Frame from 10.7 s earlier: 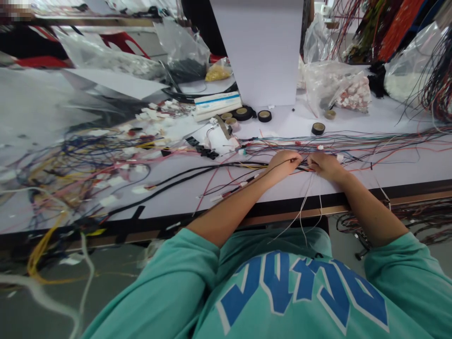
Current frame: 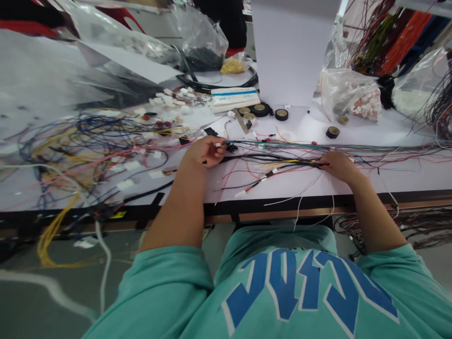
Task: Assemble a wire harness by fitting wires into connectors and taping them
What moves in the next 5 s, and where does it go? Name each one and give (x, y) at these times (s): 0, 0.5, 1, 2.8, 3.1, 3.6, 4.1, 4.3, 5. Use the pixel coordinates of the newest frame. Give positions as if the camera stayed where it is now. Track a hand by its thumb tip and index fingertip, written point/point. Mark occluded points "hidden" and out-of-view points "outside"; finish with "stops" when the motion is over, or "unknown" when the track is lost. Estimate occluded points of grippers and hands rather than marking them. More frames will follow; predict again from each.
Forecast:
right hand: (323, 166)/(320, 165) (324, 165)/(322, 168) (315, 165)/(310, 169) (316, 166)/(313, 166) (316, 164)/(312, 166) (318, 162)/(318, 163) (316, 160)/(317, 160) (317, 161)/(311, 165) (313, 155)/(316, 157)

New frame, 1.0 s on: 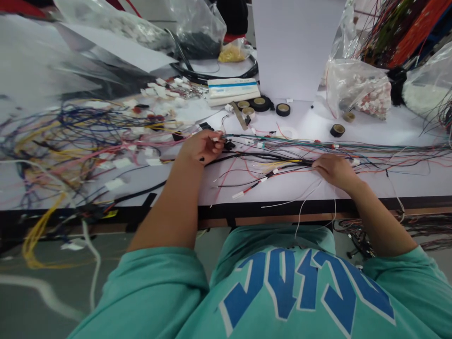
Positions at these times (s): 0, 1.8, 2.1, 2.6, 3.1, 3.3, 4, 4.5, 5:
multicolored wire bundle with white connector: (272, 142) (272, 142) (272, 142) (273, 142) (273, 142) (273, 141) (273, 140) (274, 138) (271, 131)
thin black wire: hidden (246, 176) (246, 176) (246, 176) (246, 176) (246, 176) (246, 176) (246, 176) (232, 186)
left hand: (221, 139)/(219, 133) (221, 139)/(220, 132) (222, 140)/(221, 133) (222, 140)/(221, 134) (224, 139)/(222, 133) (224, 139)/(222, 134) (224, 138)/(222, 133) (226, 132)/(222, 129) (229, 127)/(227, 121)
right hand: (317, 166)/(312, 169) (318, 167)/(315, 166) (319, 165)/(314, 166) (321, 163)/(321, 164) (319, 161)/(320, 161) (319, 162)/(313, 166) (316, 156)/(319, 158) (275, 190)/(277, 188) (221, 186)/(217, 196)

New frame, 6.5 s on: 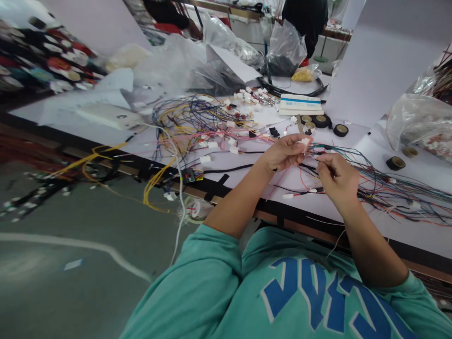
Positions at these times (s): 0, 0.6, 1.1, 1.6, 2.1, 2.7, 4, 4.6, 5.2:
multicolored wire bundle with white connector: (333, 151) (336, 154) (335, 156) (338, 159) (340, 162) (330, 150) (324, 167) stops
thin black wire: (316, 159) (316, 159) (315, 160) (307, 162) (302, 157) hidden hidden hidden hidden
thin white wires: (342, 234) (342, 234) (342, 234) (342, 234) (342, 234) (342, 234) (342, 234) (367, 239) (358, 234)
left hand: (309, 147)/(312, 140) (310, 153)/(313, 143) (310, 156)/(313, 147) (312, 163)/(313, 150) (311, 165)/(313, 153) (295, 136)/(295, 133) (280, 144)/(284, 145) stops
right hand: (321, 165)/(314, 164) (323, 163)/(319, 170) (323, 168)/(320, 173) (315, 167)/(313, 173) (304, 163)/(305, 170) (364, 166)/(354, 163) (375, 201)/(373, 202) (378, 201)/(372, 198) (375, 202)/(367, 200)

